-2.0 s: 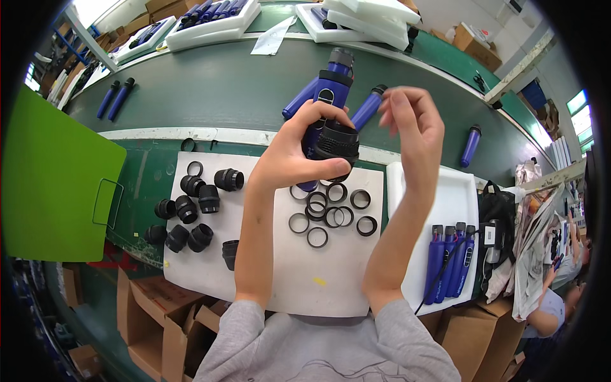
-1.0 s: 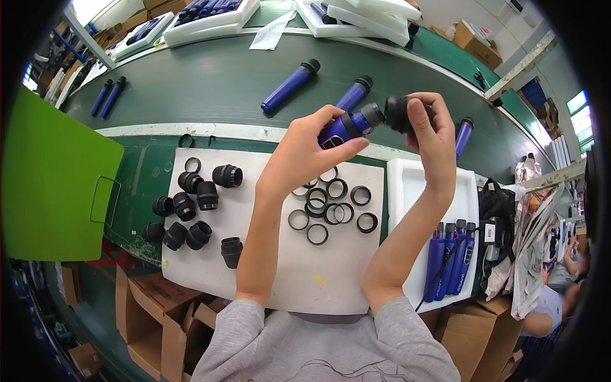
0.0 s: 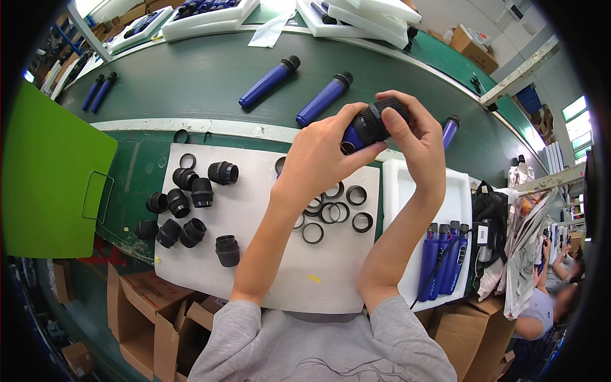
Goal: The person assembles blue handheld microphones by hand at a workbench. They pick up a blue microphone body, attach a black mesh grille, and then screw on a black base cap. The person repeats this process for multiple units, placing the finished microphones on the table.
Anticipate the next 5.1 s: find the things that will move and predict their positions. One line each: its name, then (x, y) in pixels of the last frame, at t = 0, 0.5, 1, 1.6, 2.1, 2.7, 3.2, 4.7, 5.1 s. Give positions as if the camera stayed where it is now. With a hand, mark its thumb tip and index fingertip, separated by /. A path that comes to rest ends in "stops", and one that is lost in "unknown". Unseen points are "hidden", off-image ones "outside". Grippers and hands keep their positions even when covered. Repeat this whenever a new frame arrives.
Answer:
black mesh grille: (382, 119) (381, 113) (372, 109) (375, 109) (375, 109) (380, 113) stops
left hand: (383, 148)/(364, 112) (381, 145)/(359, 118) (372, 138)/(350, 112) (376, 138)/(354, 114) (377, 138)/(354, 116) (382, 144)/(361, 123) (382, 144)/(359, 126) (381, 147)/(364, 137) (380, 145)/(359, 128)
right hand: (383, 111)/(383, 98) (387, 115)/(388, 86) (375, 105)/(377, 86) (382, 105)/(378, 86) (386, 102)/(380, 83) (395, 111)/(388, 82) (384, 113)/(383, 88) (398, 126)/(379, 84) (398, 118)/(378, 82)

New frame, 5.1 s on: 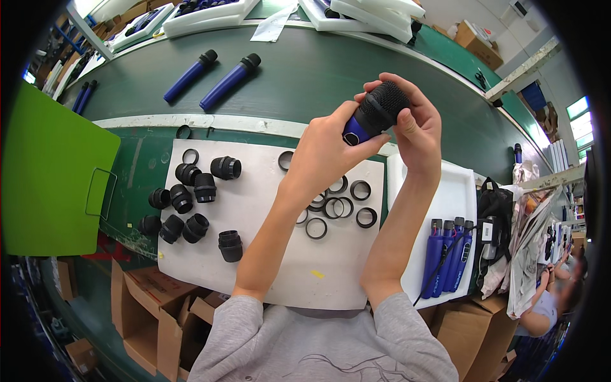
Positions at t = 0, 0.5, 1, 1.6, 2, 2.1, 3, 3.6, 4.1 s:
blue microphone body: (352, 133) (346, 128) (346, 127) (351, 133) (355, 133) (357, 135) (356, 135) (345, 178) (360, 149)
black mesh grille: (382, 107) (372, 104) (367, 102) (381, 109) (376, 109) (380, 111) (386, 106) (392, 112) (397, 110)
left hand: (384, 140)/(362, 122) (374, 131)/(351, 109) (362, 130)/(341, 109) (385, 140)/(367, 131) (380, 137)/(358, 118) (383, 138)/(360, 120) (394, 141)/(379, 133) (389, 144)/(387, 153) (404, 146)/(391, 138)
right hand: (402, 112)/(382, 76) (381, 104)/(375, 76) (369, 91)/(374, 87) (395, 110)/(380, 78) (370, 90)/(380, 84) (371, 88)/(380, 86) (392, 91)/(385, 79) (417, 107)/(379, 94) (413, 104)/(385, 87)

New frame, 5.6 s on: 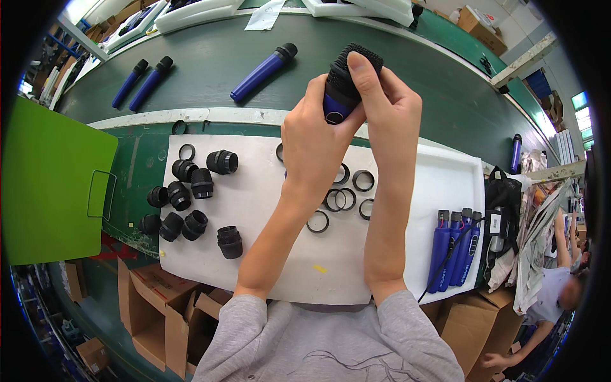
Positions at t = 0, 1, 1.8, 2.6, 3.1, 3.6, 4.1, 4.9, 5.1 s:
blue microphone body: (333, 112) (343, 116) (354, 130) (364, 162) (366, 142) (363, 132) (360, 128) (344, 156) (346, 140)
black mesh grille: (353, 75) (367, 87) (385, 99) (426, 141) (401, 121) (389, 110) (376, 107) (385, 115) (375, 104)
left hand: (363, 104)/(336, 88) (373, 113)/(353, 111) (379, 138)/(362, 129) (381, 172)/(373, 162) (378, 152)/(371, 138) (372, 142)/(363, 129) (366, 142)/(355, 130) (374, 161)/(368, 152) (375, 147)/(365, 142)
right hand: (353, 57)/(346, 69) (365, 73)/(369, 64) (382, 75)/(363, 62) (413, 90)/(397, 55) (398, 79)/(393, 57) (394, 75)/(395, 58) (384, 75)/(380, 60) (391, 90)/(371, 61) (381, 71)/(373, 55)

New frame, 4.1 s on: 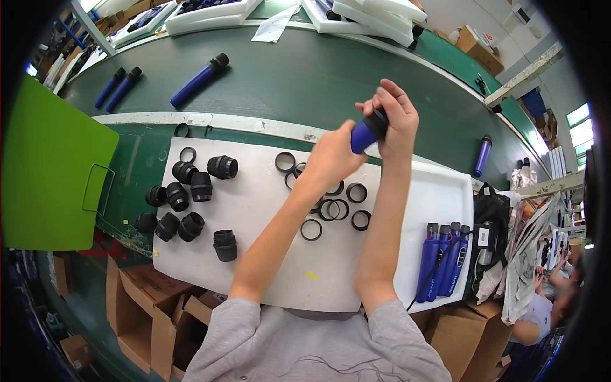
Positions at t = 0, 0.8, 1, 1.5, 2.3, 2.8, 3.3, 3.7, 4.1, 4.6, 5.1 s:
blue microphone body: (359, 141) (344, 166) (347, 151) (338, 121) (374, 87) (359, 94) (343, 108) stops
black mesh grille: (377, 122) (386, 129) (376, 118) (339, 61) (358, 53) (345, 67) (210, 61) stops
blue microphone body: (428, 263) (428, 263) (428, 263) (428, 263) (428, 263) (428, 263) (428, 263) (429, 269) (431, 246) (233, 233) (132, 294)
left hand: (362, 156)/(353, 144) (370, 173)/(364, 165) (371, 160)/(361, 155) (348, 109)/(338, 95) (294, 83)/(307, 81) (318, 92)/(329, 90) (312, 95)/(322, 93) (332, 114)/(340, 108) (411, 207)/(398, 146) (380, 147)/(367, 108) (388, 171)/(378, 134)
right hand: (384, 93)/(380, 79) (389, 109)/(373, 80) (382, 90)/(374, 74) (354, 109)/(347, 105) (371, 103)/(389, 99) (360, 110)/(377, 101) (377, 94)/(391, 92) (426, 246)/(446, 246) (444, 211)/(455, 208) (332, 213)/(338, 197) (319, 234)/(320, 226)

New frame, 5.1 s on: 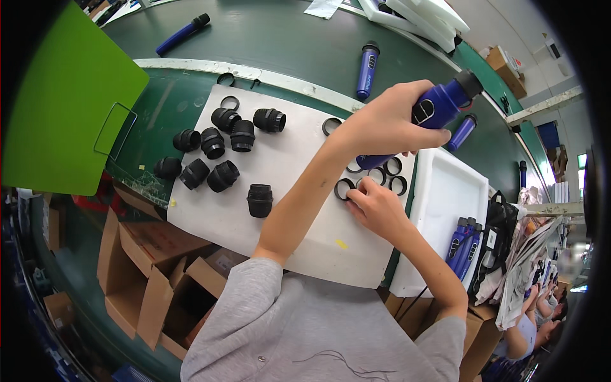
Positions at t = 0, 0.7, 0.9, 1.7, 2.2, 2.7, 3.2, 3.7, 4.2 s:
blue microphone body: (425, 117) (409, 134) (403, 138) (479, 110) (444, 125) (441, 121) (436, 120) (444, 120) (439, 127)
black mesh grille: (269, 120) (269, 120) (269, 120) (284, 107) (467, 116) (456, 114) (455, 114) (459, 119) (455, 123)
black plastic ring: (366, 186) (471, 131) (466, 134) (454, 132) hidden hidden hidden hidden hidden
left hand: (448, 143)/(437, 114) (440, 154)/(422, 121) (452, 161)/(443, 120) (467, 167)/(462, 101) (433, 149)/(424, 105) (438, 140)/(424, 101) (437, 143)/(427, 104) (446, 147)/(434, 106) (434, 146)/(425, 110)
right hand: (351, 205)/(354, 197) (479, 136)/(477, 112) (466, 147)/(472, 109) (284, 114)/(288, 93) (484, 135)/(480, 95) (461, 124)/(466, 93) (476, 126)/(465, 90) (473, 122)/(469, 100) (461, 118)/(460, 104)

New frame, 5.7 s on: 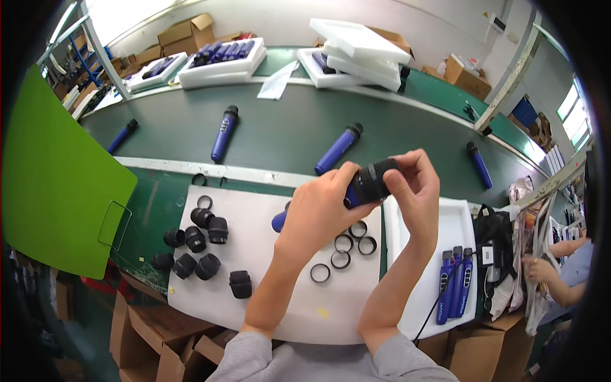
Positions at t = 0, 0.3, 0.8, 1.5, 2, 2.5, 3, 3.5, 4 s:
blue microphone body: (347, 198) (353, 198) (356, 199) (343, 194) (353, 201) (359, 205) (352, 202) (358, 208) (353, 204)
black mesh grille: (377, 180) (380, 178) (383, 180) (377, 175) (389, 185) (391, 187) (379, 185) (384, 192) (383, 186)
left hand: (372, 203)/(354, 176) (377, 206)/(356, 179) (376, 206)/(361, 177) (368, 198)/(356, 176) (378, 208)/(367, 186) (377, 211)/(363, 193) (365, 209)/(351, 193) (371, 213)/(357, 195) (367, 208)/(354, 189)
right hand: (385, 174)/(389, 158) (392, 185)/(397, 147) (399, 185)/(397, 146) (386, 177)/(392, 161) (398, 189)/(397, 162) (399, 196)/(398, 163) (385, 185)/(386, 167) (382, 172)/(395, 178) (388, 192)/(396, 168)

